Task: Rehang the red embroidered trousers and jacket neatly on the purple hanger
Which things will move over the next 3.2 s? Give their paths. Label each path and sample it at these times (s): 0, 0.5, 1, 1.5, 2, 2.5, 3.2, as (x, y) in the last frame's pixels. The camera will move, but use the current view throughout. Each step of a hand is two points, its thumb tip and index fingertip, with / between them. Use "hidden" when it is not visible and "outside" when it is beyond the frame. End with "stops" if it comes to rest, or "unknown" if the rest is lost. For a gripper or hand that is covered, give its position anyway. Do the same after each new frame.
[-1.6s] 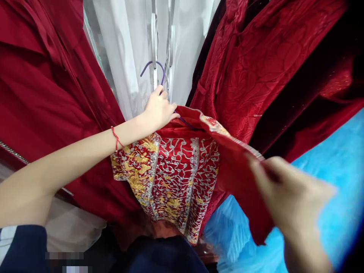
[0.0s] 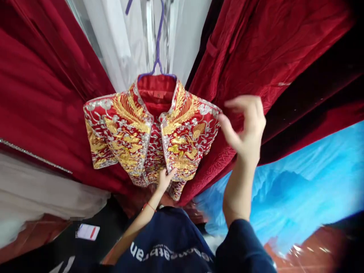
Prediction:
red embroidered jacket: (156, 136) (156, 135) (158, 133) (167, 134) (174, 134) (173, 129) (166, 131)
left hand: (178, 170)/(175, 171) (149, 169)/(151, 167) (151, 169)/(152, 169) (159, 164)/(159, 166) (140, 172)/(143, 174) (125, 184)/(129, 182) (143, 191)/(145, 187)
right hand: (218, 120)/(221, 115) (193, 97)/(200, 99) (208, 132)/(210, 125) (232, 148)/(236, 163) (163, 181)/(161, 183) (165, 178)/(164, 178) (157, 192)/(159, 200)

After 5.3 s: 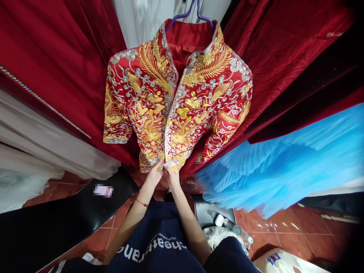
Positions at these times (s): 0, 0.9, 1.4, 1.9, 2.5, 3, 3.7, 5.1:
red embroidered jacket: (175, 102) (177, 100) (179, 97) (177, 98) (177, 96) (178, 98) (176, 100) (172, 114)
right hand: (164, 164)/(164, 163) (171, 166)/(174, 170) (166, 164)/(168, 167) (165, 163)/(165, 158) (173, 160)/(174, 156) (165, 164)/(164, 170) (171, 162)/(172, 167) (175, 101)/(173, 108)

